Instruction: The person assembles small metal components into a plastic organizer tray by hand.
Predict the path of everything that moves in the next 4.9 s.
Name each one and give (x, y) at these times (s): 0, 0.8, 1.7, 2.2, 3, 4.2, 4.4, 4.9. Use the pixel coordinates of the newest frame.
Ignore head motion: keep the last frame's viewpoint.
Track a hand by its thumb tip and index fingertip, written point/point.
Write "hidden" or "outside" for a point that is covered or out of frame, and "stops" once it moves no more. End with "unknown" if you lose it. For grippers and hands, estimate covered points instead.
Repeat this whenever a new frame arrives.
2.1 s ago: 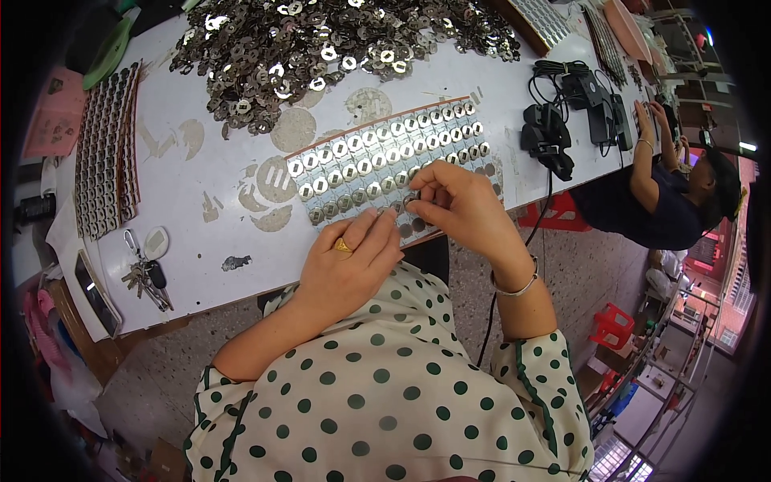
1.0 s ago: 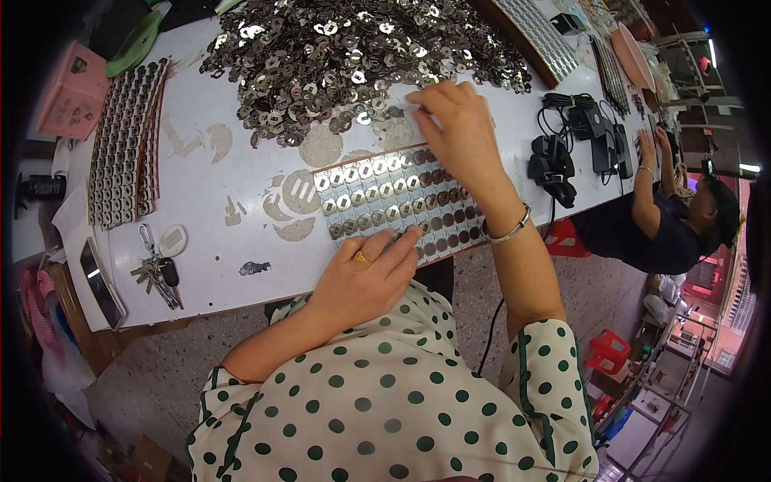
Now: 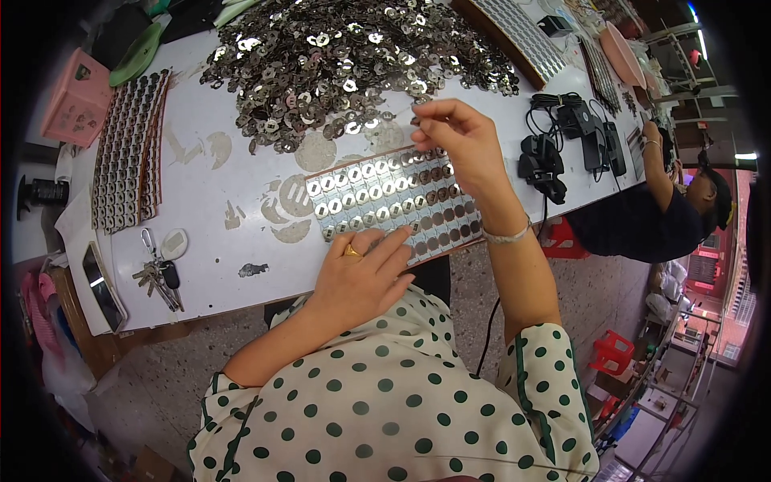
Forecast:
small slotted metal disc: (417, 122) (409, 211) (431, 219) (431, 217) (422, 223) stops
small slotted metal disc: hidden hidden hidden hidden (441, 122) (441, 122) (414, 138) (381, 150)
left hand: (402, 275)/(405, 253) (403, 227)/(410, 217) (405, 273)/(410, 247) (404, 270)/(410, 250) (405, 276)/(413, 253) (413, 271)/(418, 247) (412, 199)/(401, 164) (377, 160)/(379, 150)
right hand: (425, 126)/(415, 111) (412, 214)/(405, 197) (430, 228)/(427, 221) (428, 231)/(435, 222) (443, 126)/(441, 110) (451, 109)/(447, 113) (429, 127)/(423, 131) (390, 160)/(386, 140)

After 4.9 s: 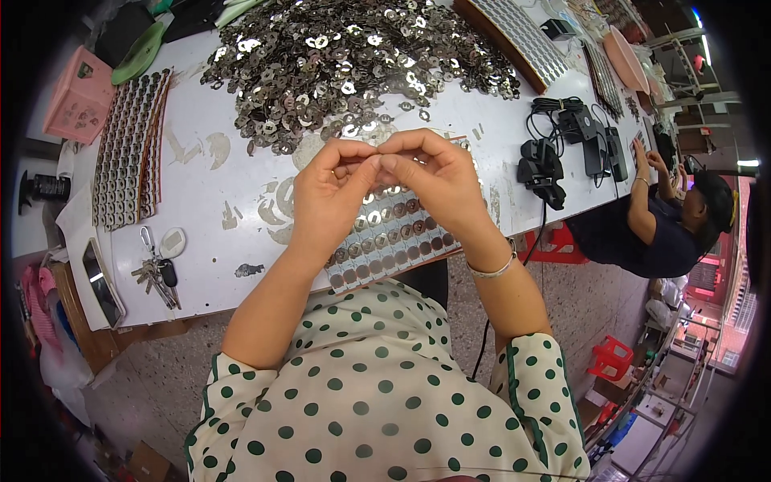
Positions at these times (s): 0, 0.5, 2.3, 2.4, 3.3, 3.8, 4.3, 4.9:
small slotted metal disc: (377, 153) (413, 195) (490, 42) (502, 23) outside hidden hidden hidden
small slotted metal disc: hidden hidden hidden hidden hidden (372, 206) (394, 224) (407, 245)
left hand: (374, 163)/(376, 154) (389, 206)/(389, 195) (386, 270)/(400, 257) (385, 274)/(400, 261) (384, 301)/(404, 278) (360, 223)/(364, 210) (376, 232)/(391, 232) (388, 241)/(403, 242)
right hand: (386, 164)/(382, 143) (423, 197)/(426, 181) (501, 42)/(493, 35) (508, 24)/(501, 17) outside (388, 202)/(372, 185) (402, 225)/(397, 215) (418, 247)/(405, 219)

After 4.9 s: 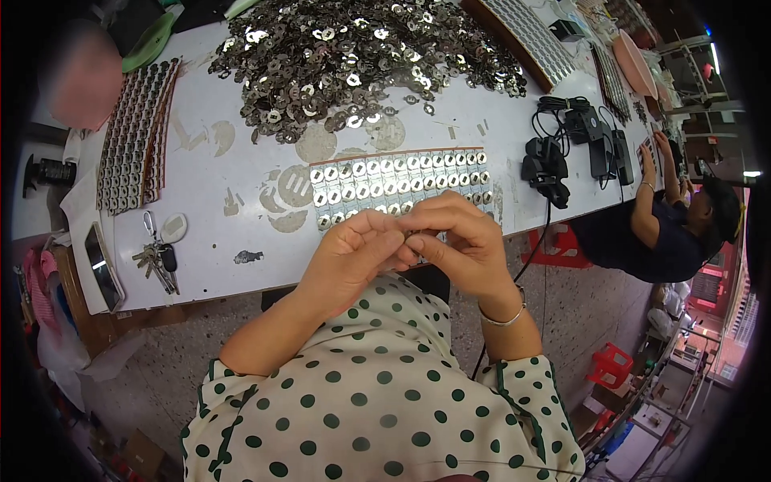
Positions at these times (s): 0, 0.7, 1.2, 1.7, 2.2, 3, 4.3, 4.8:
small slotted metal disc: (406, 236) (423, 219) (428, 230) (430, 229) (425, 227) hidden hidden hidden
small slotted metal disc: hidden hidden hidden hidden (426, 99) (407, 208) (433, 222) (435, 220)
left hand: (387, 232)/(402, 234) (402, 261)/(416, 229) (403, 274)/(415, 246) (401, 269)/(412, 248) (397, 272)/(409, 247) (400, 225)/(399, 215) (409, 268)/(415, 242) (410, 268)/(415, 246)
right hand: (416, 239)/(404, 210) (434, 226)/(432, 209) (439, 232)/(437, 225) (434, 237)/(441, 225) (438, 125)/(433, 113) (423, 219)/(412, 199) (439, 229)/(441, 218) (425, 121)/(413, 100)

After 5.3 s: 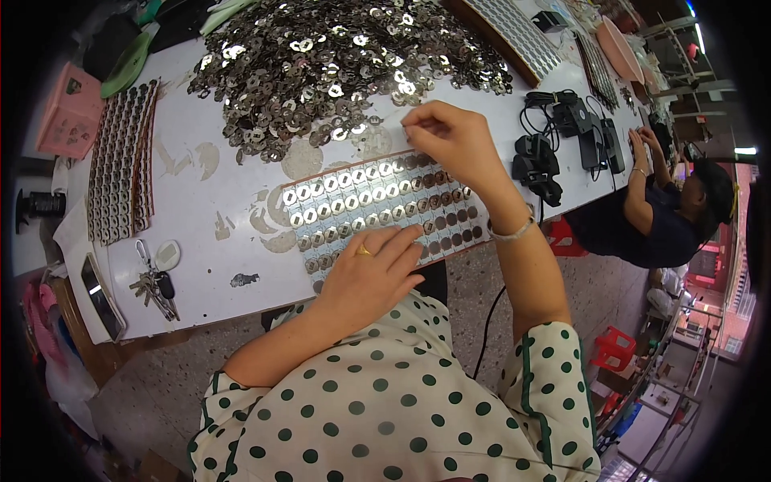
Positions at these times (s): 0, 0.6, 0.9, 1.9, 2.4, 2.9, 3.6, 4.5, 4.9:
small slotted metal disc: (405, 125) (413, 227) (461, 212) (437, 224) (440, 223) (440, 223) hidden hidden hidden
small slotted metal disc: hidden hidden hidden hidden (412, 95) (459, 174) (447, 221) (453, 217) (453, 217)
small slotted metal disc: hidden hidden hidden hidden hidden hidden hidden (427, 84) (463, 124)
left hand: (412, 274)/(417, 247) (401, 234)/(400, 219) (413, 255)/(421, 225) (416, 272)/(423, 246) stops
right hand: (415, 134)/(412, 126) (425, 230)/(417, 214) (465, 206)/(460, 197) (443, 229)/(448, 218) (417, 107)/(411, 94) (464, 172)/(466, 156) (448, 226)/(451, 214) (435, 95)/(428, 80) (467, 125)/(458, 112)

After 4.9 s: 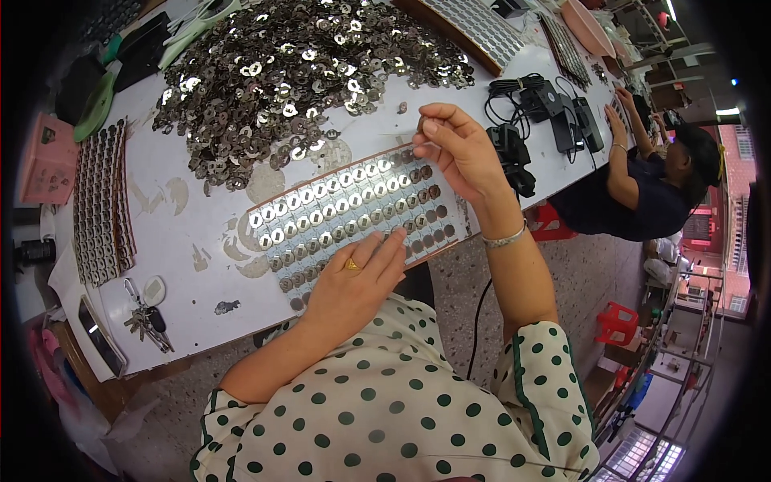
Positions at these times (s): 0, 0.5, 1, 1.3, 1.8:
small slotted metal disc: (422, 124) (435, 185) (435, 198) (448, 200) (427, 217)
right hand: (426, 125)/(416, 113) (435, 198)/(435, 168) (439, 206)/(437, 188) (459, 197)/(450, 188) (432, 220)/(429, 213)

